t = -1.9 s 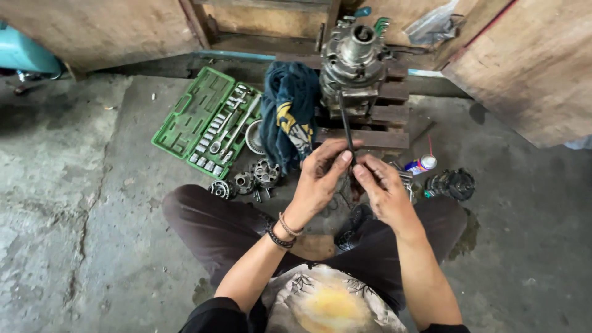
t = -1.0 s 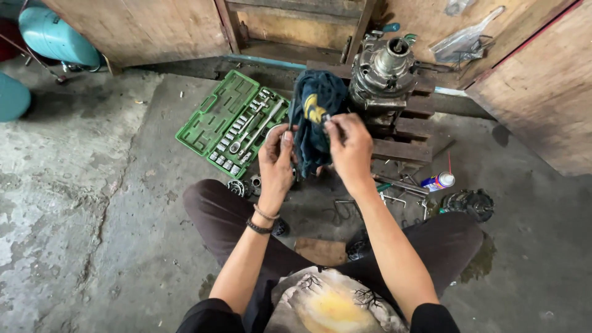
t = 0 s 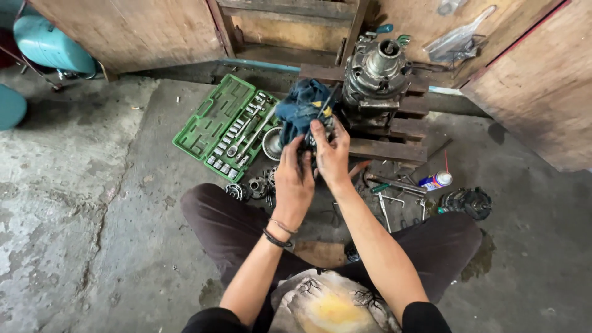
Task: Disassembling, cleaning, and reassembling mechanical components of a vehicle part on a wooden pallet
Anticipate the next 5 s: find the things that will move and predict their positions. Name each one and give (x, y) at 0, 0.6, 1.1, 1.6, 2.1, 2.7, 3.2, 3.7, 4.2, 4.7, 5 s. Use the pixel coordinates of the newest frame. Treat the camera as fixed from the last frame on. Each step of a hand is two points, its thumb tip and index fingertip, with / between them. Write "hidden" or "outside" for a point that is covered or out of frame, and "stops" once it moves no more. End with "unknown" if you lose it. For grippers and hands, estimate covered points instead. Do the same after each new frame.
long dark metal bolt: (321, 113) (304, 140) (317, 103) (309, 97) (301, 93) (325, 82) (314, 102) (298, 140) (294, 141) (303, 142) (303, 148)
blue rag with yellow print: (305, 113) (305, 120) (299, 121) (309, 126) (311, 128) (297, 118) stops
left hand: (306, 151)/(306, 137) (298, 159)/(303, 166) (295, 141)/(300, 164) (312, 98)/(319, 103) (302, 106)/(300, 94) (304, 144)/(302, 138) (295, 137)/(291, 135) (282, 152)/(294, 164) (288, 153)/(291, 157) (296, 160)/(301, 165) (296, 159)/(292, 173)
right hand: (308, 122)/(308, 123) (314, 102)/(312, 107) (307, 120)/(309, 129) (307, 127)/(309, 131) (307, 123)/(308, 126) (300, 123)/(301, 133) (290, 129)/(295, 135) (318, 103)/(315, 110) (307, 101)/(308, 108) (312, 101)/(314, 108) (312, 102)/(314, 110)

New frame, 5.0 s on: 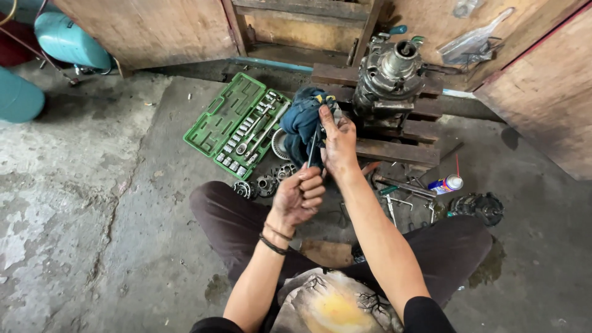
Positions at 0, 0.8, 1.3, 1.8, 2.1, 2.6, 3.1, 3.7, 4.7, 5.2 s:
long dark metal bolt: (312, 151) (313, 147) (312, 149) (315, 149) (311, 153) (315, 170) (333, 113) (363, 40) (371, 56) (373, 56)
blue rag with yellow print: (306, 123) (309, 123) (310, 123) (309, 124) (307, 126) (315, 124) (319, 108) (316, 121) (310, 129) (309, 133)
left hand: (305, 161)/(300, 176) (307, 165)/(311, 169) (312, 167)/(307, 167) (306, 164)/(309, 178) (303, 166)/(301, 185) (306, 182)/(302, 198) (317, 122)/(306, 124) (363, 7)/outside (380, 30)/(369, 26) (376, 62)/(376, 45)
right hand: (322, 106)/(323, 114) (320, 103)/(322, 110) (324, 105)/(326, 112) (326, 105)/(327, 111) (321, 109)/(316, 119) (335, 96)/(323, 104) (309, 122)/(321, 111) stops

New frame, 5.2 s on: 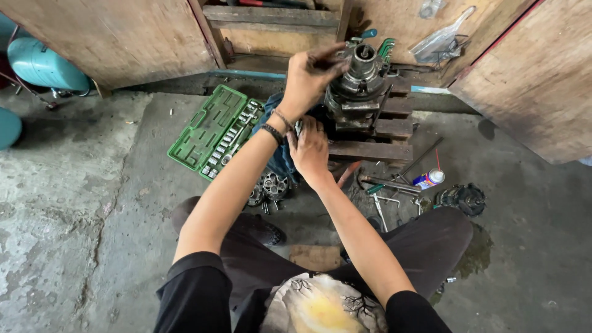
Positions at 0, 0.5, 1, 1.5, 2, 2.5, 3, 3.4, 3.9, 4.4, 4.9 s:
blue rag with yellow print: (282, 143) (274, 122) (274, 124) (278, 126) (298, 130) stops
left hand: (349, 66)/(347, 50) (340, 72)/(341, 62) (338, 74)/(339, 58) (335, 80)/(334, 61) (339, 77)/(348, 66) (329, 81)/(322, 48) (354, 113)/(331, 62) (360, 113)/(330, 60) (369, 122)/(323, 70) (379, 111)/(329, 67) (317, 123)/(283, 93)
right hand: (290, 131)/(301, 116) (290, 140)/(301, 118) (291, 143)/(301, 120) (291, 147)/(304, 122) (317, 160)/(331, 139) (355, 149)/(364, 137) (378, 122)/(401, 99) (364, 130)/(381, 93) (397, 118)/(404, 74) (397, 126)/(399, 110) (376, 118)/(382, 125)

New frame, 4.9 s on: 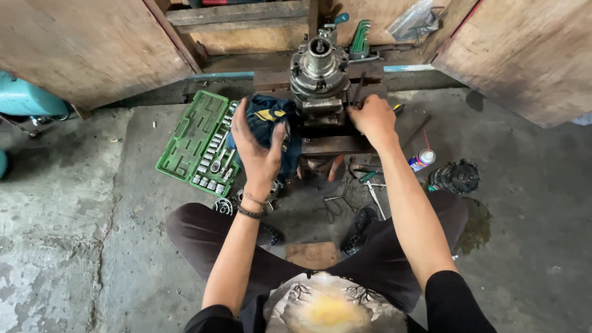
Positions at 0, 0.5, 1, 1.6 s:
blue rag with yellow print: (271, 132) (271, 132) (250, 147) (243, 146)
long dark metal bolt: (357, 93) (381, 118) (238, 151) (245, 126)
left hand: (286, 126)/(247, 99) (299, 160)/(297, 139) (242, 169)/(253, 159) (254, 148)/(246, 134)
right hand: (353, 110)/(361, 116) (382, 148)/(369, 157) (280, 155)/(284, 139) (272, 152)/(272, 143)

